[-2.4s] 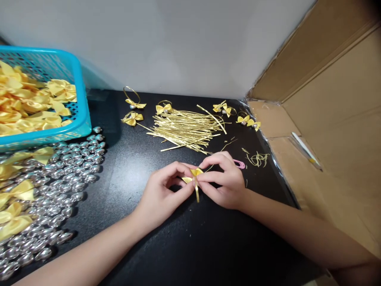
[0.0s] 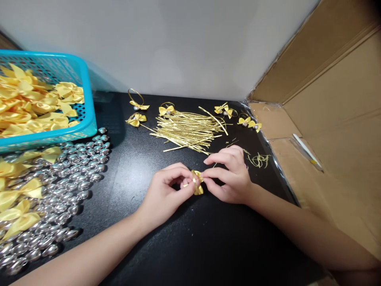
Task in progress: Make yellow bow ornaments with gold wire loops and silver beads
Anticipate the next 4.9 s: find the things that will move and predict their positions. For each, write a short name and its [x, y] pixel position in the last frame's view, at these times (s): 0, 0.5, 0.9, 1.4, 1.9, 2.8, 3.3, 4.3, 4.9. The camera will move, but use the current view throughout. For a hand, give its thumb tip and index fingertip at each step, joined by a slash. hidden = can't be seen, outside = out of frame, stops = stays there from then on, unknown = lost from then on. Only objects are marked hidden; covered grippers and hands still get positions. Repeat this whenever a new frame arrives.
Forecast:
left hand: [198, 181]/[198, 187] [200, 181]/[199, 187] [200, 183]/[199, 178] [202, 182]/[200, 175] [202, 179]/[198, 174] [196, 176]/[193, 179] [203, 182]/[193, 182] [201, 178]/[188, 179] [200, 178]/[189, 180]

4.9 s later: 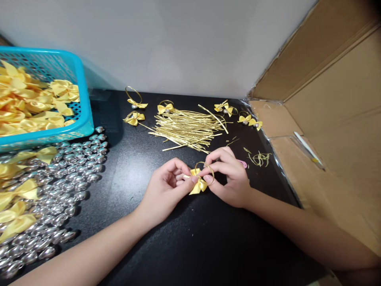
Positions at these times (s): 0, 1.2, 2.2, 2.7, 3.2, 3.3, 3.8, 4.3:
left hand: [200, 178]/[188, 180] [200, 180]/[189, 182] [200, 181]/[188, 183] [201, 181]/[189, 183] [202, 181]/[189, 183] [202, 182]/[190, 183] [202, 182]/[190, 183] [203, 185]/[190, 185]
right hand: [205, 173]/[203, 178] [202, 178]/[203, 178] [204, 180]/[202, 181] [207, 174]/[200, 180] [201, 182]/[200, 182] [201, 184]/[200, 182] [203, 177]/[199, 182] [201, 185]/[199, 183]

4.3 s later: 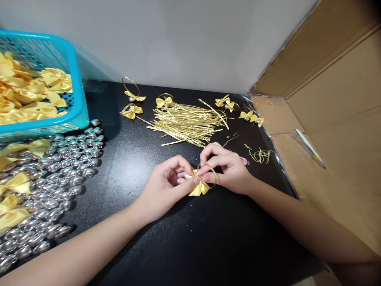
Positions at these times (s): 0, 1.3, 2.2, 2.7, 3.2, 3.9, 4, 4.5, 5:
left hand: [202, 181]/[189, 181] [203, 182]/[189, 180] [203, 182]/[187, 179] [203, 182]/[187, 179] [202, 178]/[188, 179] [199, 178]/[198, 178] stops
right hand: [200, 181]/[198, 178] [199, 183]/[196, 179] [203, 171]/[203, 172] [199, 184]/[200, 177] [202, 174]/[204, 175] [204, 176]/[202, 175] [203, 177]/[203, 176] [203, 173]/[200, 179] [199, 179]/[199, 181]

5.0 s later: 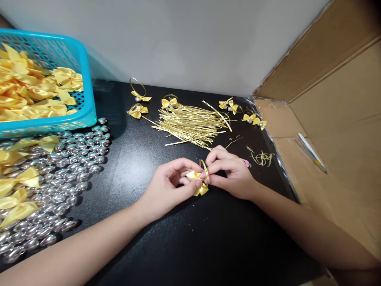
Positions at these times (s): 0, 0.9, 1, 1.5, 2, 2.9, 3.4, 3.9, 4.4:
left hand: [205, 184]/[202, 177] [205, 186]/[203, 175] [205, 186]/[203, 175] [205, 187]/[203, 175] [205, 187]/[204, 176] [205, 186]/[204, 175] [205, 189]/[205, 177] stops
right hand: [202, 179]/[203, 181] [203, 184]/[200, 182] [203, 184]/[200, 182] [203, 186]/[205, 183] [203, 182]/[206, 182] [204, 186]/[205, 181] [204, 188]/[204, 184] [204, 185]/[205, 185] [206, 179]/[208, 183]

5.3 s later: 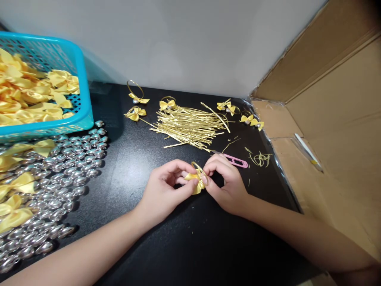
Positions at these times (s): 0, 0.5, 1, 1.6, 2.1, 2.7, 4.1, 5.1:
left hand: [200, 181]/[196, 178] [201, 184]/[199, 165] [200, 176]/[195, 177] [199, 177]/[192, 179] [198, 179]/[190, 180] [200, 177]/[192, 174] [205, 176]/[206, 174] [200, 178]/[202, 174]
right hand: [203, 175]/[206, 181] [204, 176]/[205, 182] [218, 175]/[214, 179] [204, 173]/[203, 179] [203, 182]/[199, 179] [202, 174]/[200, 177] [206, 174]/[201, 180] [205, 174]/[203, 180]

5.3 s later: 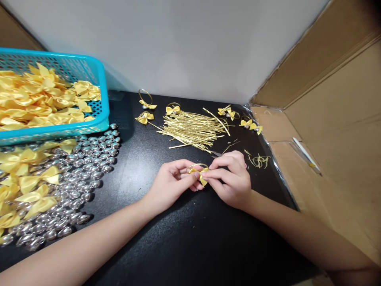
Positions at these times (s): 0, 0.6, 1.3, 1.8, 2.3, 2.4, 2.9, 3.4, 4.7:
left hand: [203, 175]/[204, 172] [199, 173]/[204, 169] [203, 174]/[200, 172] [193, 179]/[196, 177] [193, 189]/[202, 193] [195, 190]/[204, 198] [191, 191]/[201, 191] [194, 170]/[187, 171] [203, 174]/[197, 174]
right hand: [206, 171]/[205, 177] [209, 167]/[208, 171] [206, 172]/[205, 175] [205, 174]/[203, 179] [219, 185]/[219, 181] [214, 184]/[214, 178] [207, 180]/[209, 183] [214, 176]/[214, 175] [203, 172]/[203, 176]

